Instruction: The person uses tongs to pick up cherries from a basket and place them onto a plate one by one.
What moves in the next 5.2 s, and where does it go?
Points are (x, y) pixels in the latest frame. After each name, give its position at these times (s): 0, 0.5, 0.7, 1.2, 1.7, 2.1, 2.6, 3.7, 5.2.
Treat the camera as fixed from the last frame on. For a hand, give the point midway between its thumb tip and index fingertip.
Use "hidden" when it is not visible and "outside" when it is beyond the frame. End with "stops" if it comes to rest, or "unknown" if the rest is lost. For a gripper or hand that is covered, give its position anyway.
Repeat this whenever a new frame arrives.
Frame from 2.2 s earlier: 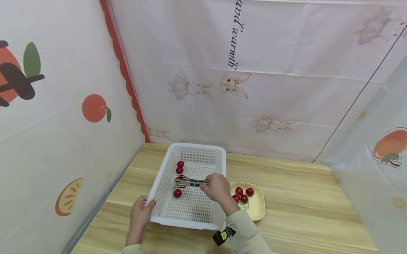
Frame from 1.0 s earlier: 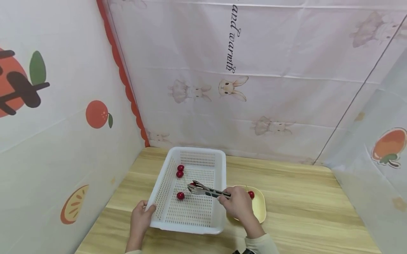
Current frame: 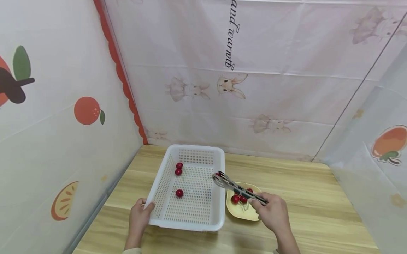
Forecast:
metal tongs: (237, 188) (252, 189) (256, 191) (261, 198) (263, 197) (262, 194) (258, 189) (234, 182) (201, 189)
red cherry: (218, 176) (234, 175) (239, 179) (247, 187) (248, 188) (245, 189) stops
right hand: (247, 199) (262, 199) (266, 201) (270, 208) (273, 208) (272, 205) (267, 198) (244, 190) (210, 188)

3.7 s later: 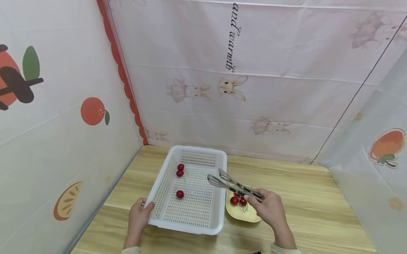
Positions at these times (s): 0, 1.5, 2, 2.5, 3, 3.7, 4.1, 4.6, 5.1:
metal tongs: (235, 186) (201, 191) (195, 193) (193, 193) (195, 190) (207, 192) (220, 192) (235, 193) (250, 195)
red cherry: (180, 194) (180, 194) (180, 194) (179, 193) (179, 190) (188, 188) (198, 186) (212, 185) (227, 183)
right hand: (244, 195) (210, 191) (203, 193) (202, 194) (203, 192) (217, 197) (231, 200) (245, 202) (261, 204)

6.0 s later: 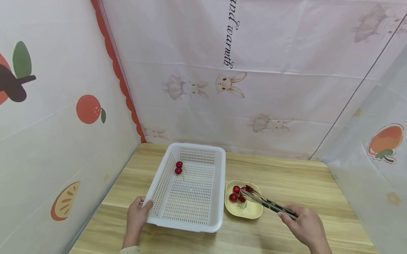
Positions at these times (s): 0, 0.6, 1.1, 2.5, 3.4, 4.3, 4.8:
metal tongs: (266, 202) (272, 209) (272, 207) (248, 180) (219, 177) (205, 174) (199, 171)
red cherry: (246, 190) (255, 200) (253, 205) stops
right hand: (277, 211) (281, 217) (283, 216) (258, 188) (229, 183) (213, 178) (207, 175)

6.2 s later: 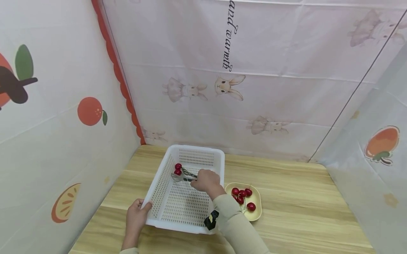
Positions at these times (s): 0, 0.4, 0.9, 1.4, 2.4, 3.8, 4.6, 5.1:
metal tongs: (188, 176) (187, 177) (189, 176) (191, 176) (195, 181) (199, 186) (201, 185) (206, 185)
red cherry: (178, 172) (178, 172) (180, 171) (181, 172) (183, 177) (188, 183) (188, 180) (192, 179)
red cherry: (178, 167) (178, 167) (178, 167) (180, 168) (182, 174) (185, 181) stops
right hand: (194, 183) (196, 183) (199, 183) (201, 184) (207, 189) (209, 193) (213, 192) (218, 193)

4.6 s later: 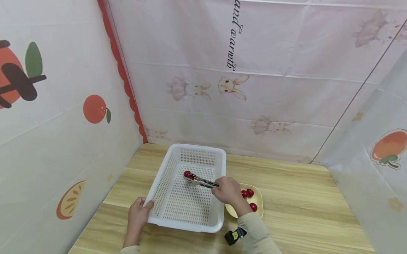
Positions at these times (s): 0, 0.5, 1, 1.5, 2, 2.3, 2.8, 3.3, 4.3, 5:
metal tongs: (203, 182) (207, 182) (214, 185) (225, 187) (240, 189) (248, 191) (263, 201) (269, 209) (270, 204) (261, 193)
red cherry: (190, 177) (194, 177) (197, 179) (206, 178) (218, 178) (226, 179) (243, 187) (249, 198) (249, 202) (249, 202)
right hand: (214, 190) (220, 191) (228, 196) (240, 201) (252, 203) (260, 204) (274, 215) (281, 223) (280, 213) (271, 201)

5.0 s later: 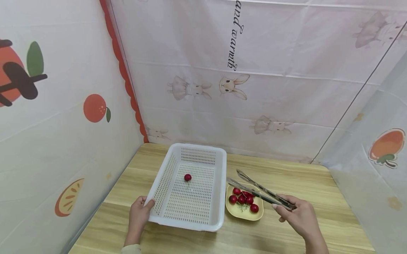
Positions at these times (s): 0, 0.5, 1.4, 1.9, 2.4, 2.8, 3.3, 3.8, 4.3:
metal tongs: (261, 192) (249, 187) (225, 181) (214, 178) (206, 179) (204, 177) (200, 177) stops
right hand: (271, 200) (260, 195) (236, 186) (225, 182) (216, 180) (212, 179) (207, 179) stops

